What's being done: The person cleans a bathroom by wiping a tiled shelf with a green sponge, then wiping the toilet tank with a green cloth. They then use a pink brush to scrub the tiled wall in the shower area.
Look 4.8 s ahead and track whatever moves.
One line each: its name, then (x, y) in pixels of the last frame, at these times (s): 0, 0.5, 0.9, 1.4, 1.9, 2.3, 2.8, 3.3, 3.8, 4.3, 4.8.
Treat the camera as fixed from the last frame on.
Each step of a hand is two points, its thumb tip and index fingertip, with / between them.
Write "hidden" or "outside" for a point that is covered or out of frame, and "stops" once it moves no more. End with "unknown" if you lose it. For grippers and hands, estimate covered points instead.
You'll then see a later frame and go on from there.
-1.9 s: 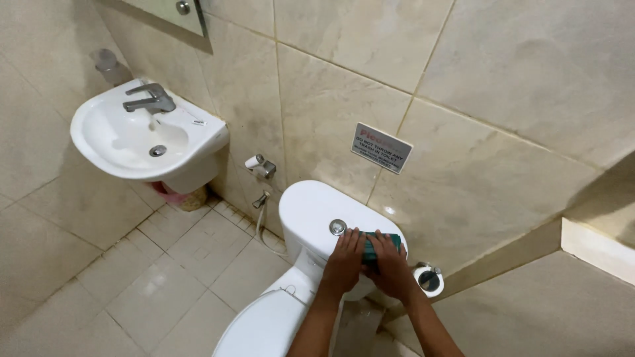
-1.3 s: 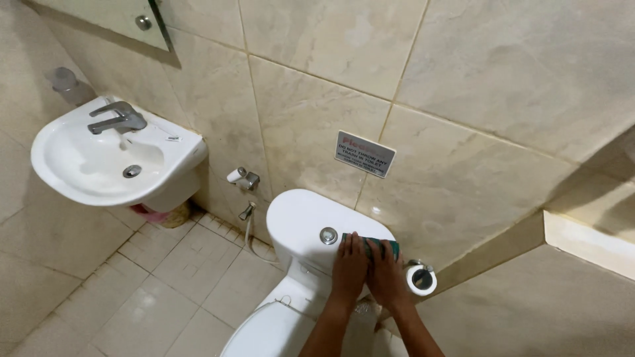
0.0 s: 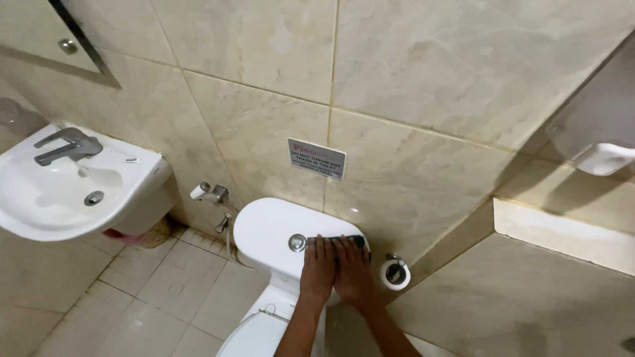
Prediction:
green cloth: (336, 248) (356, 246) (355, 268) (348, 240) (351, 269) (360, 267) (363, 247) (352, 266) (348, 264) (349, 248) (352, 258)
left hand: (328, 261)/(326, 239) (348, 260)/(348, 237) (350, 284)/(347, 259) (347, 252)/(341, 230) (347, 285)/(343, 260) (353, 281)/(352, 255) (356, 260)/(356, 237) (346, 281)/(344, 256) (342, 278)/(340, 253) (341, 262)/(340, 238) (348, 274)/(346, 248)
right hand: (333, 265)/(337, 240) (355, 262)/(358, 240) (354, 285)/(358, 261) (348, 255)/(351, 234) (348, 287)/(354, 263) (358, 284)/(364, 260) (361, 264)/(366, 240) (350, 283)/(355, 258) (348, 281)/(350, 257) (347, 266)/(351, 241) (351, 277)/(356, 252)

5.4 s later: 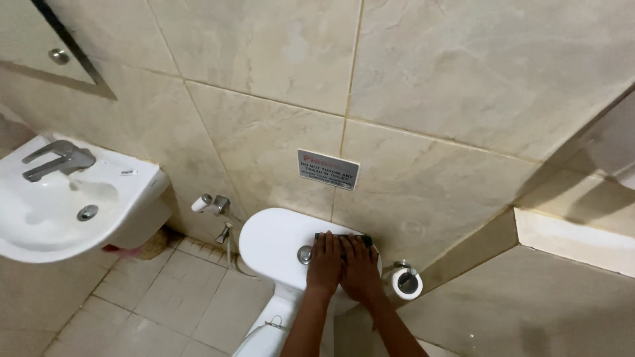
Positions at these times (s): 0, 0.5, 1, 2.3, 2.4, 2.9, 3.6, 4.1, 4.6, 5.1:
green cloth: (342, 246) (349, 256) (354, 264) (370, 257) (372, 258) (386, 254) (371, 267) (363, 257) (352, 247) (338, 237)
left hand: (339, 255)/(334, 236) (345, 269)/(341, 247) (346, 277)/(347, 254) (363, 272)/(367, 246) (367, 270)/(370, 246) (380, 269)/(381, 243) (362, 283)/(368, 259) (361, 269)/(362, 248) (344, 256)/(351, 239) (333, 245)/(337, 228)
right hand: (340, 262)/(344, 238) (347, 273)/(351, 248) (353, 282)/(358, 258) (362, 270)/(373, 249) (365, 270)/(377, 249) (379, 271)/(392, 248) (365, 285)/(377, 262) (359, 271)/(370, 251) (344, 261)/(356, 241) (330, 250)/(341, 230)

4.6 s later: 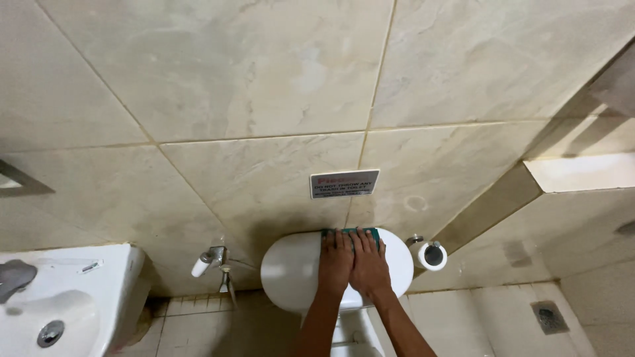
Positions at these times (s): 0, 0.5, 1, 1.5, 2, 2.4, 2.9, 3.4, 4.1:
green cloth: (350, 240) (333, 236) (312, 242) (278, 265) (270, 276) (274, 264) (280, 279) (273, 259) (264, 269)
left hand: (345, 251)/(344, 234) (330, 246)/(327, 229) (306, 252)/(305, 235) (282, 280)/(274, 258) (267, 289)/(266, 267) (272, 275)/(271, 254) (280, 297)/(277, 271) (274, 273)/(269, 250) (262, 287)/(259, 260)
right hand: (350, 256)/(353, 233) (334, 252)/(334, 229) (310, 258)/(314, 234) (276, 286)/(277, 259) (264, 297)/(267, 270) (270, 283)/(275, 256) (277, 301)/(280, 272) (266, 278)/(272, 251) (262, 289)/(267, 261)

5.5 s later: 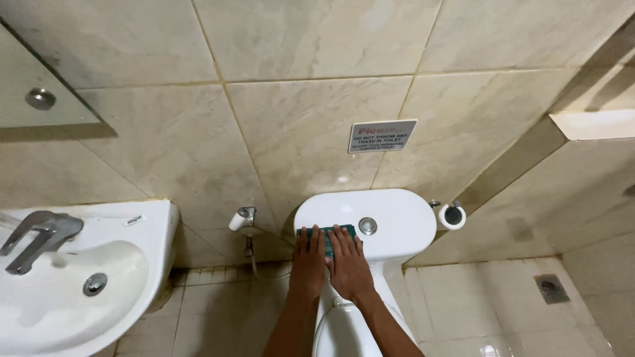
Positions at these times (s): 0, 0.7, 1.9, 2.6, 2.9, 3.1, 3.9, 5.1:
green cloth: (326, 239) (323, 230) (329, 231) (324, 247) (321, 251) (321, 242) (320, 239) (323, 229)
right hand: (327, 256)/(332, 232) (324, 243)/(328, 221) (330, 245)/(334, 223) (325, 263)/(329, 239) (324, 264)/(326, 240) (322, 258)/(326, 234) (322, 254)/(326, 231) (324, 243)/(329, 222)

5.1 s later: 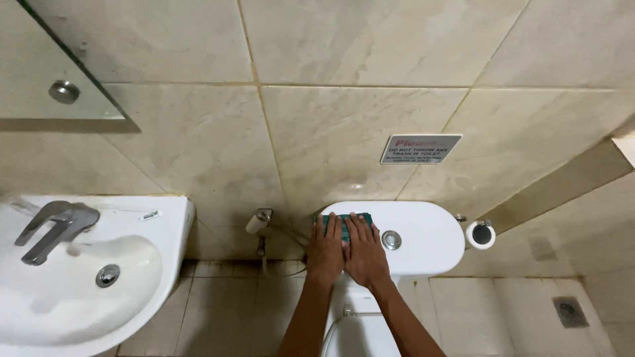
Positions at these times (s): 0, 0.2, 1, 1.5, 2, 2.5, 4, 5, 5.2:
green cloth: (343, 226) (341, 232) (341, 219) (341, 219) (338, 222) (335, 215) (345, 211) (351, 233) (349, 224)
left hand: (342, 241)/(337, 217) (339, 247)/(337, 223) (341, 235)/(335, 211) (340, 235)/(335, 210) (336, 240)/(331, 214) (336, 230)/(328, 206) (347, 225)/(338, 203) (351, 250)/(345, 223) (350, 239)/(343, 215)
right hand: (345, 241)/(350, 219) (343, 247)/(348, 224) (341, 233)/(345, 211) (342, 232)/(346, 210) (340, 238)/(343, 214) (337, 229)/(340, 208) (345, 224)/(350, 203) (353, 248)/(357, 224) (351, 238)/(354, 216)

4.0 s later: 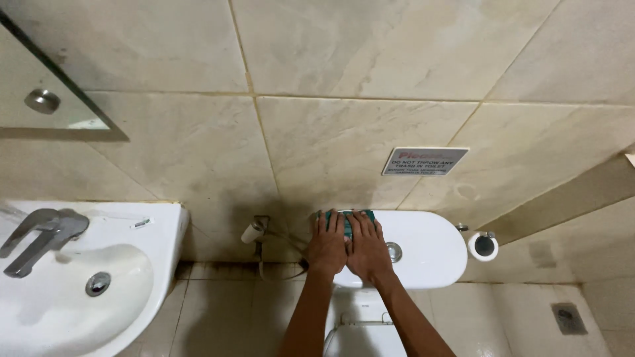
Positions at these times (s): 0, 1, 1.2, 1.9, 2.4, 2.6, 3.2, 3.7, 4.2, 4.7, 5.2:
green cloth: (346, 223) (352, 247) (350, 238) (344, 221) (344, 250) (343, 241) (342, 218) (340, 233) (348, 245) (348, 229) (345, 229)
left hand: (347, 238)/(340, 214) (350, 264)/(345, 236) (349, 253)/(344, 227) (343, 234)/(337, 212) (344, 267)/(339, 240) (344, 257)/(338, 231) (344, 233)/(337, 210) (341, 246)/(335, 223) (350, 261)/(343, 235) (350, 243)/(343, 220) (347, 243)/(339, 221)
right hand: (346, 238)/(352, 216) (353, 263)/(358, 238) (351, 253)/(356, 229) (345, 236)/(349, 213) (346, 266)/(350, 241) (346, 255)/(350, 233) (344, 231)/(347, 210) (344, 246)/(347, 224) (352, 261)/(355, 236) (351, 241)/(354, 219) (349, 243)/(351, 221)

